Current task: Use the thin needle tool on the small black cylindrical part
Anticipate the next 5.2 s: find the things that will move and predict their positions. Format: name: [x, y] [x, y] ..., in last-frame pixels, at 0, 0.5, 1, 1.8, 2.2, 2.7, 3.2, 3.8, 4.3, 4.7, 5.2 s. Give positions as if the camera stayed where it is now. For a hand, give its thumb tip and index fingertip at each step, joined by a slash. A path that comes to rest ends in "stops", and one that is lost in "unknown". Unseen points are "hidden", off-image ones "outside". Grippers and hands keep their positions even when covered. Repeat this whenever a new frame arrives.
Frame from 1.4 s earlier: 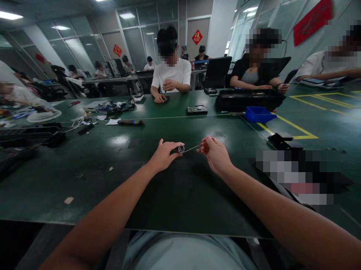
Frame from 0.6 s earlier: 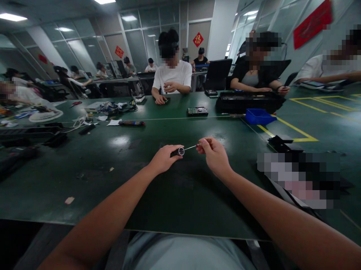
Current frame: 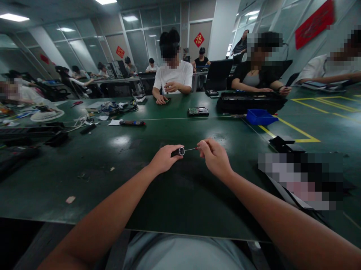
small black cylindrical part with silver rim: [179, 151] [181, 152] [180, 151] [179, 152] [179, 151] [179, 152] [178, 150] [179, 147] [177, 147] [175, 143] [168, 144]
thin needle tool with red handle: [196, 149] [199, 145] [198, 145] [196, 148] [197, 149] [196, 149] [195, 149] [197, 144] [200, 144] [205, 139] [205, 138]
left hand: [182, 156]/[184, 147] [183, 156]/[188, 147] [183, 156]/[185, 146] [182, 157]/[185, 147] [181, 156]/[184, 147] [181, 156]/[184, 147] [181, 155]/[183, 146] [182, 152]/[185, 142] [180, 151]/[180, 144] [183, 144]/[182, 143] [193, 163]/[194, 160]
right hand: [201, 142]/[197, 147] [206, 136]/[203, 141] [204, 138]/[202, 141] [199, 145]/[197, 147] [200, 145]/[194, 142] [198, 145]/[194, 142] [199, 145]/[195, 142] [205, 136]/[202, 141] [209, 136]/[206, 140] [216, 133]/[211, 136] [216, 133]/[211, 136]

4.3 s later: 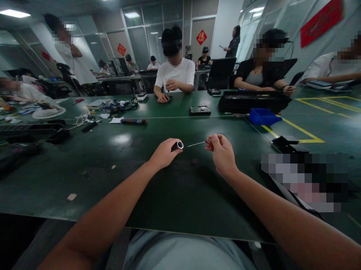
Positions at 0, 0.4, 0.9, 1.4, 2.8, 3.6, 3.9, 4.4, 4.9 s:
small black cylindrical part with silver rim: [178, 146] [177, 141] [170, 143] [163, 144] hidden hidden [48, 151] [126, 134] [182, 148]
thin needle tool with red handle: [202, 143] [207, 137] [208, 137] [207, 138] [204, 141] stops
left hand: [181, 150]/[182, 143] [185, 143]/[184, 142] [195, 162]/[195, 159] [169, 137]/[172, 140] unknown
right hand: [212, 134]/[208, 139] [219, 132]/[213, 134] [219, 132]/[214, 134] [218, 133]/[213, 134] [212, 135]/[208, 138] stops

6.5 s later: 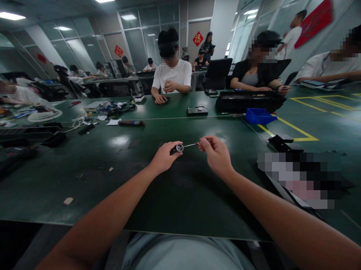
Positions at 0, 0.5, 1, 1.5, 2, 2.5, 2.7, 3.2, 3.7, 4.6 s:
right hand: [202, 139]/[200, 141] [203, 139]/[200, 141] [204, 138]/[201, 141] [199, 138]/[202, 148] [196, 144]/[199, 148] [198, 142]/[193, 146] [198, 145]/[193, 145] [201, 140]/[198, 142] [206, 135]/[203, 140] [195, 145]/[197, 147]

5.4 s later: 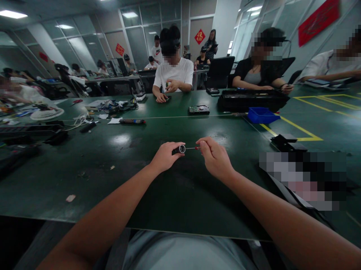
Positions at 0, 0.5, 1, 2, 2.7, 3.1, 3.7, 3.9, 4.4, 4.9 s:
small black cylindrical part with silver rim: [180, 150] [182, 147] [181, 149] [180, 151] [180, 151] [179, 148] [178, 148] [177, 143] [196, 147] hidden
thin needle tool with red handle: [196, 148] [200, 143] [200, 143] [197, 147] [197, 148] [197, 143] [201, 144] [205, 138] [207, 132] [206, 134]
left hand: [183, 154]/[185, 144] [184, 151]/[188, 141] [184, 153]/[187, 144] [184, 155]/[186, 145] [183, 155]/[186, 145] [183, 153]/[185, 143] [182, 152]/[183, 146] [181, 147]/[181, 139] [199, 150]/[199, 149] [204, 149]/[203, 151]
right hand: [202, 142]/[197, 145] [209, 133]/[205, 140] [208, 135]/[205, 139] [203, 139]/[199, 146] [202, 141]/[197, 145] [204, 136]/[200, 140] [211, 134]/[207, 139] [218, 131]/[213, 135] [214, 135]/[213, 130] [214, 135]/[212, 131]

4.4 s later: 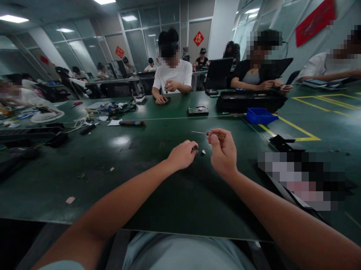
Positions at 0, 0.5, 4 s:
thin needle tool with red handle: [205, 133] [204, 135] [198, 141]
right hand: [212, 136]/[211, 132] [211, 137]/[209, 132] [202, 140]/[199, 138]

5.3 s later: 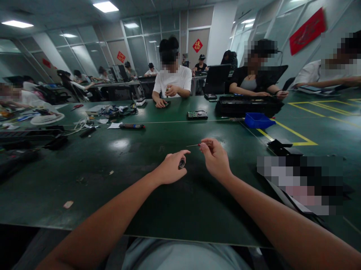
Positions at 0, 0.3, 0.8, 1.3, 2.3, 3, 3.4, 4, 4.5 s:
small black cylindrical part with silver rim: [182, 163] [176, 156] stops
thin needle tool with red handle: [197, 146] [198, 151] [195, 149] [194, 149] [194, 152] stops
left hand: [184, 167]/[191, 154] [178, 160]/[182, 154] [181, 158]/[183, 149] [180, 157]/[182, 147] [180, 158]/[183, 149] stops
right hand: [202, 144]/[201, 142] [202, 143]/[202, 147] [198, 147]/[197, 145] [198, 147]/[197, 146] [196, 146]/[201, 154] [194, 152]/[194, 150] [198, 147]/[192, 153] [197, 148]/[192, 150] [198, 148]/[193, 150]

